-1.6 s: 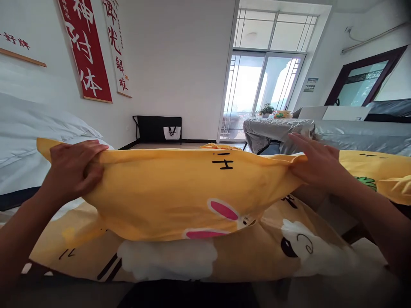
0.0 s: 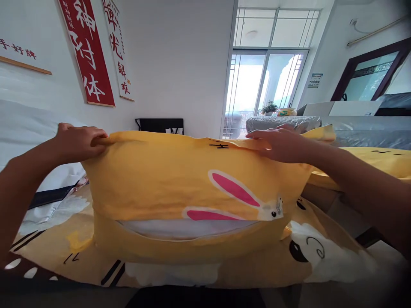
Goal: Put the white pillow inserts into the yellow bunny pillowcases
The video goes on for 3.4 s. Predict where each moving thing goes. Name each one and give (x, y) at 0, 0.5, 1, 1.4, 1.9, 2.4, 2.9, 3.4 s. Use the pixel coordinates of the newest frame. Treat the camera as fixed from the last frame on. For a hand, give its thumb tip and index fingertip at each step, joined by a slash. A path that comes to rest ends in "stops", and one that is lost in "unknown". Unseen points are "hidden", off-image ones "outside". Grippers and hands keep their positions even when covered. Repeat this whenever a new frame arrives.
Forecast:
pillow in yellow bunny pillowcase: (196, 195) (187, 196) (190, 197) (188, 201) (194, 205) (195, 203) (197, 200) (192, 197)
left hand: (106, 143)/(108, 139) (139, 144)/(134, 148) (165, 146)/(165, 136) (180, 147)/(173, 152) (182, 151)/(167, 155) (199, 149)/(199, 152) (189, 154)/(191, 155) (186, 144)/(185, 145)
right hand: (259, 145)/(247, 138) (212, 145)/(216, 150) (201, 138)/(202, 145) (194, 158)/(195, 159) (214, 149)/(220, 151) (232, 154)/(229, 154) (222, 152)/(221, 154) (251, 151)/(250, 153)

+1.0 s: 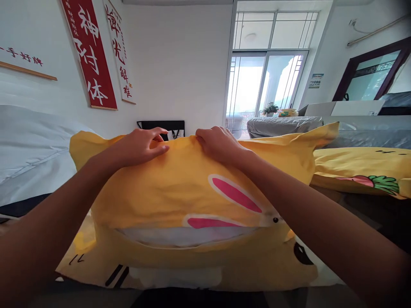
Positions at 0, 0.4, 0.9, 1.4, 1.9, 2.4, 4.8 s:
pillow in yellow bunny pillowcase: (191, 198) (189, 202) (195, 206) (196, 204) (198, 202) (194, 198) (181, 182)
left hand: (167, 148)/(167, 138) (181, 149)/(174, 154) (183, 152)/(169, 157) (200, 151)/(200, 153) (190, 155)/(192, 156) (187, 146)/(186, 147) (80, 123)/(68, 127)
right hand: (201, 139)/(203, 147) (195, 159)/(196, 161) (215, 151)/(220, 153) (232, 155)/(230, 155) (223, 153)/(222, 155) (251, 152)/(250, 154) (290, 118)/(298, 117)

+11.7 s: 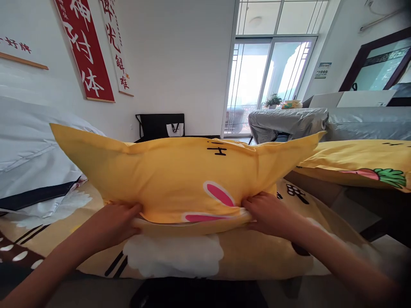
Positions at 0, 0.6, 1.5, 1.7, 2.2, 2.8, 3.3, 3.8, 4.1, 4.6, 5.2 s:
pillow in yellow bunny pillowcase: (187, 187) (188, 192) (185, 180) (184, 180) (184, 178) (184, 180) (184, 182) (181, 191) (180, 198) (184, 211) (185, 155)
left hand: (138, 226)/(137, 218) (133, 148)/(124, 157) (146, 200)/(145, 205) (149, 199)/(142, 208) (151, 203)/(148, 202) (149, 213)/(136, 222) (145, 212)/(144, 215) (135, 174)/(135, 182) (137, 180)/(128, 192) (154, 183)/(152, 185) (136, 168)/(140, 166)
right hand: (245, 218)/(247, 211) (248, 151)/(247, 155) (241, 202)/(232, 201) (234, 204)/(227, 201) (175, 243)/(163, 228) (226, 202)/(229, 200) (240, 203)/(231, 194) (229, 179)/(225, 176) (225, 180)/(224, 178) (223, 185)/(222, 179) (233, 170)/(228, 156)

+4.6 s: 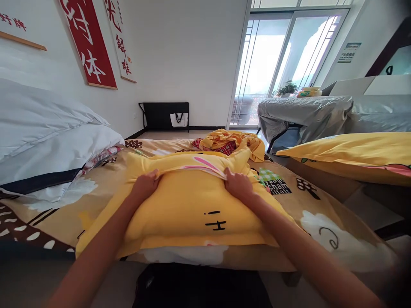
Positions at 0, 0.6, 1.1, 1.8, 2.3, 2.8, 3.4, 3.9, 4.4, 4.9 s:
pillow in yellow bunny pillowcase: (189, 201) (192, 144) (183, 165) (190, 178) (175, 164) (149, 183) (150, 178) (164, 176) (160, 173) (161, 183)
left hand: (159, 172)/(157, 174) (140, 157)/(144, 155) (138, 188)/(145, 185) (143, 158)/(126, 162) (105, 113)/(81, 122) (112, 126)/(98, 132) (127, 127)/(120, 143) (174, 170)/(179, 160) (167, 177)/(176, 171) unknown
right hand: (231, 177)/(229, 171) (243, 162)/(239, 146) (244, 172)/(241, 160) (285, 149)/(286, 150) (289, 116)/(298, 120) (242, 116)/(249, 121) (206, 160)/(197, 152) (204, 161)/(200, 160) (206, 152)/(202, 152) (214, 171)/(211, 172)

